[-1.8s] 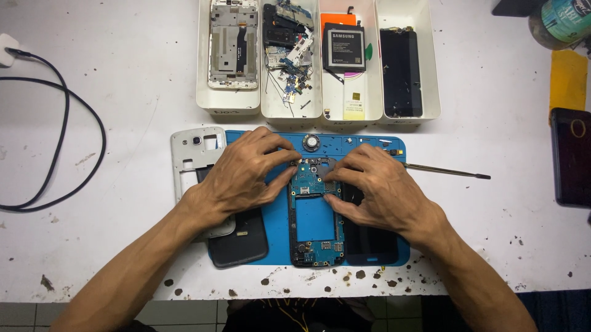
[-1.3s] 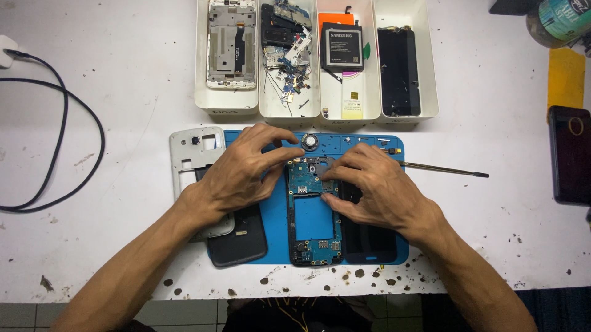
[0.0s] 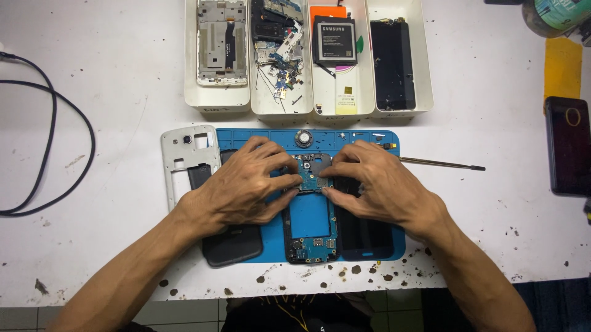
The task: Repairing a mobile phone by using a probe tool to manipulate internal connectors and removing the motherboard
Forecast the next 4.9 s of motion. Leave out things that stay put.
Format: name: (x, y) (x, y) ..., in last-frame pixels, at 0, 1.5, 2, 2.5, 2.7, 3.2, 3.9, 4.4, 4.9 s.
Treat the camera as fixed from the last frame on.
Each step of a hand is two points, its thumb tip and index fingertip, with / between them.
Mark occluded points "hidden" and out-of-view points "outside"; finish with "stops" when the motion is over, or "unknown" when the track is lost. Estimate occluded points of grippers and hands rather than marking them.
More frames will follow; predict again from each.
left hand: (295, 190)/(299, 184) (292, 189)/(291, 183) (290, 186)/(286, 183) (281, 180)/(281, 178) (274, 181)/(283, 176) (275, 173)/(280, 169) (276, 169)/(285, 165) (276, 168)/(283, 168) (270, 183)/(287, 180)
right hand: (325, 187)/(323, 175) (319, 193)/(319, 176) (300, 192)/(304, 173) (297, 196)/(302, 172) (296, 194)/(301, 175) (305, 185)/(304, 171) (303, 189)/(299, 173) (312, 171)/(308, 163) (323, 184)/(316, 183)

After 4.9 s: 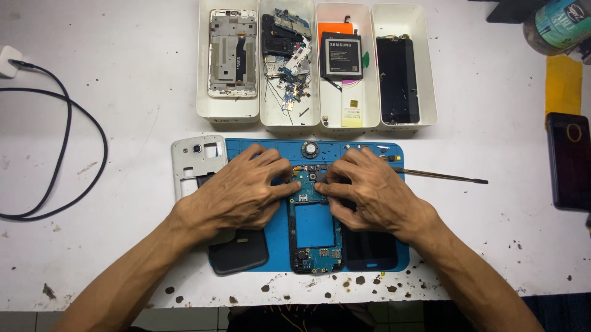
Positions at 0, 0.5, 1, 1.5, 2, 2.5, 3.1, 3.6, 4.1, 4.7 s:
left hand: (277, 194)/(293, 190) (280, 191)/(303, 189) (282, 191)/(294, 193) (280, 190)/(296, 195) (299, 206)/(298, 205) (296, 202)/(300, 202) (295, 200)/(296, 201) (302, 199)/(303, 195) (294, 204)/(298, 189) (249, 276)/(254, 258)
right hand: (329, 195)/(321, 194) (342, 186)/(330, 184) (331, 183)/(316, 182) (333, 191)/(321, 192) (350, 197)/(339, 201) (350, 197)/(338, 199) (354, 191)/(349, 190) (363, 272)/(346, 165) (369, 256)/(371, 170) (412, 238)/(425, 213)

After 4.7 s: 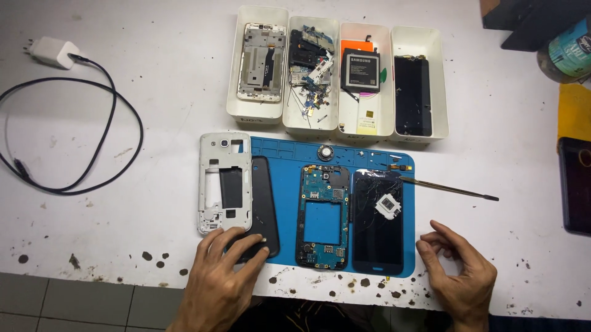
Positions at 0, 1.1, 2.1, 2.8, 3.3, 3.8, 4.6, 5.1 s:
white phone mid-frame: (225, 183) (240, 176) (243, 180) (242, 177) (218, 196) (180, 187) (190, 185) (190, 185)
left hand: (259, 265)/(266, 248) (259, 238)/(250, 211) (250, 246)/(243, 218) (239, 232)/(241, 205) (218, 258)/(212, 231) (174, 242)/(178, 217) (250, 273)/(244, 246) (264, 260)/(265, 246)
right hand: (420, 245)/(434, 221) (423, 244)/(437, 221) (422, 245)/(435, 221) (422, 245)/(435, 223) (422, 245)/(435, 221) (423, 244)/(435, 221) (381, 277)/(400, 234) (349, 277)/(363, 246)

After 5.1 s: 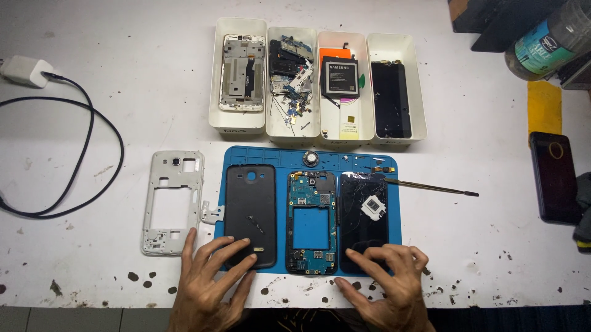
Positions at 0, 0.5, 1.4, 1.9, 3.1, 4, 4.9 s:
left hand: (254, 272)/(254, 258) (251, 271)/(256, 262) (290, 274)/(290, 259) (289, 211)/(296, 182) (288, 211)/(295, 180) stops
right hand: (340, 283)/(352, 250) (326, 278)/(335, 255) (328, 277)/(336, 256) (335, 192)/(319, 177) (316, 183)/(305, 172) (338, 168)/(324, 156) (335, 168)/(323, 156)

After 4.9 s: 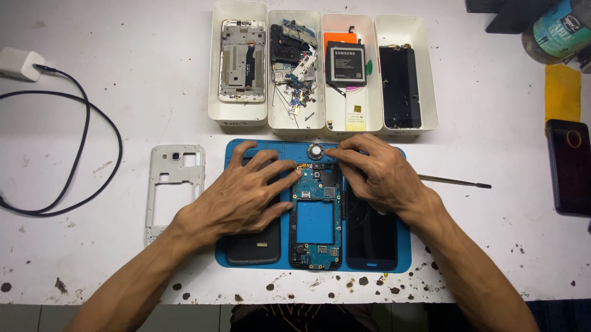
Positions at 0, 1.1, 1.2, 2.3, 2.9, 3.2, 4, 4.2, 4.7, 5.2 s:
left hand: (292, 207)/(299, 172) (286, 181)/(296, 168) (285, 180)/(296, 168) (278, 175)/(292, 172) (276, 179)/(296, 175) (272, 163)/(282, 157) (163, 210)/(160, 217) (112, 237)/(112, 233) (125, 227)/(128, 226) (129, 226)/(130, 225)
right hand: (339, 162)/(327, 150) (326, 175)/(310, 173) (326, 175)/(309, 174) (339, 165)/(322, 166) (328, 171)/(311, 173) (326, 170)/(310, 167) (462, 233)/(462, 226) (454, 231)/(457, 222) (449, 229)/(453, 220) (447, 231)/(451, 222)

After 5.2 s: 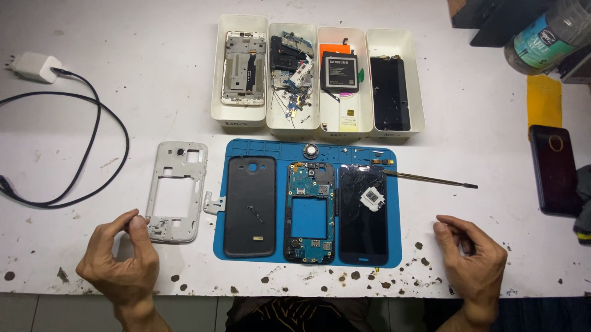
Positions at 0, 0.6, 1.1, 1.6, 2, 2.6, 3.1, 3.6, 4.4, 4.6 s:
small white speaker module: (372, 198) (372, 198) (373, 199) (326, 174) (324, 174) (326, 171) (326, 176) stops
left hand: (133, 214)/(134, 213) (136, 212)/(136, 211) (139, 212)/(141, 211) (254, 180)/(258, 167) (293, 178)/(299, 175) (294, 182)/(300, 178) stops
right hand: (436, 227)/(440, 218) (366, 217)/(384, 186) (370, 214)/(382, 183) (332, 187)/(330, 160) (328, 182)/(325, 159) (336, 173)/(328, 155) (336, 167)/(327, 160) (333, 164)/(323, 159) (329, 167)/(323, 162) (327, 168)/(321, 163)

